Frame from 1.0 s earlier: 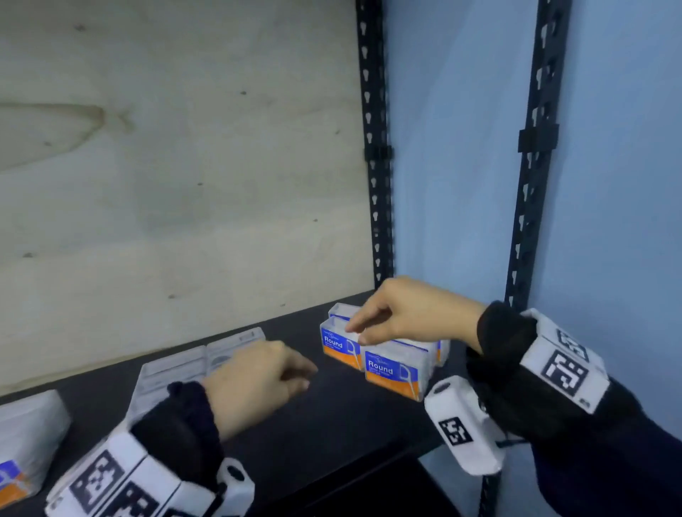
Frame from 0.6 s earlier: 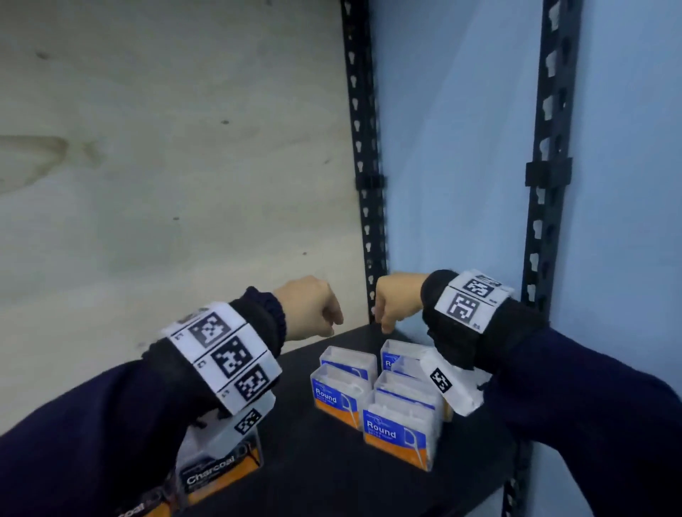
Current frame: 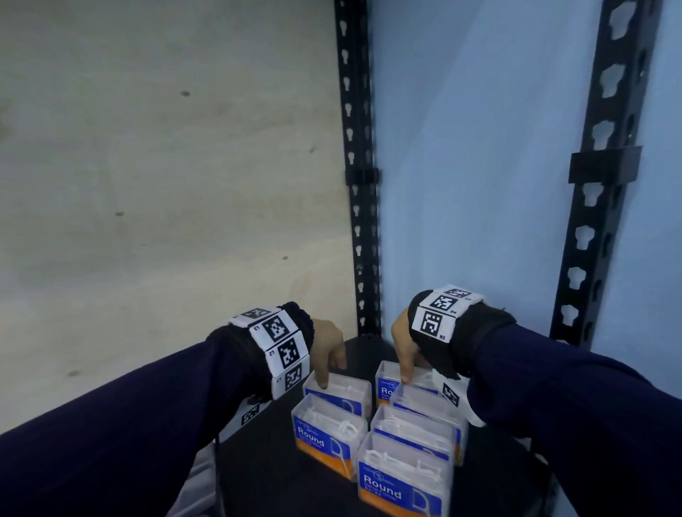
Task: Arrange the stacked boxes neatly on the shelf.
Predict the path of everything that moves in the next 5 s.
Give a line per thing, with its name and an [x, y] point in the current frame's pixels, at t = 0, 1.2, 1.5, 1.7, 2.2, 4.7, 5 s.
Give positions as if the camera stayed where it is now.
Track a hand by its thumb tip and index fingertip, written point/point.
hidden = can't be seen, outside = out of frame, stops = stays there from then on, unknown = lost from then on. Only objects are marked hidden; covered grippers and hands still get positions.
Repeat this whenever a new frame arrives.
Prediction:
blue and orange Round floss box: [338, 394] [287, 400] [285, 402] [282, 405] [310, 416] stops
blue and orange Round floss box: [328, 435] [328, 435] [328, 435] [328, 435] [325, 443] [323, 448] outside
blue and orange Round floss box: [402, 383] [354, 381] [352, 381] [350, 381] [357, 378] stops
blue and orange Round floss box: [430, 411] [430, 411] [430, 411] [430, 411] [429, 411] [382, 405] [388, 407]
left hand: [332, 381]/[348, 361] [296, 398]/[287, 388] [302, 398]/[292, 388] [306, 387]/[313, 361] [318, 431]/[337, 404] [321, 437]/[312, 409] [358, 453]/[367, 409]
right hand: [408, 382]/[428, 371] [352, 374]/[344, 364] [351, 373]/[338, 363] [367, 363]/[359, 349] [428, 411]/[436, 399] [374, 394]/[371, 371] [407, 433]/[417, 433]

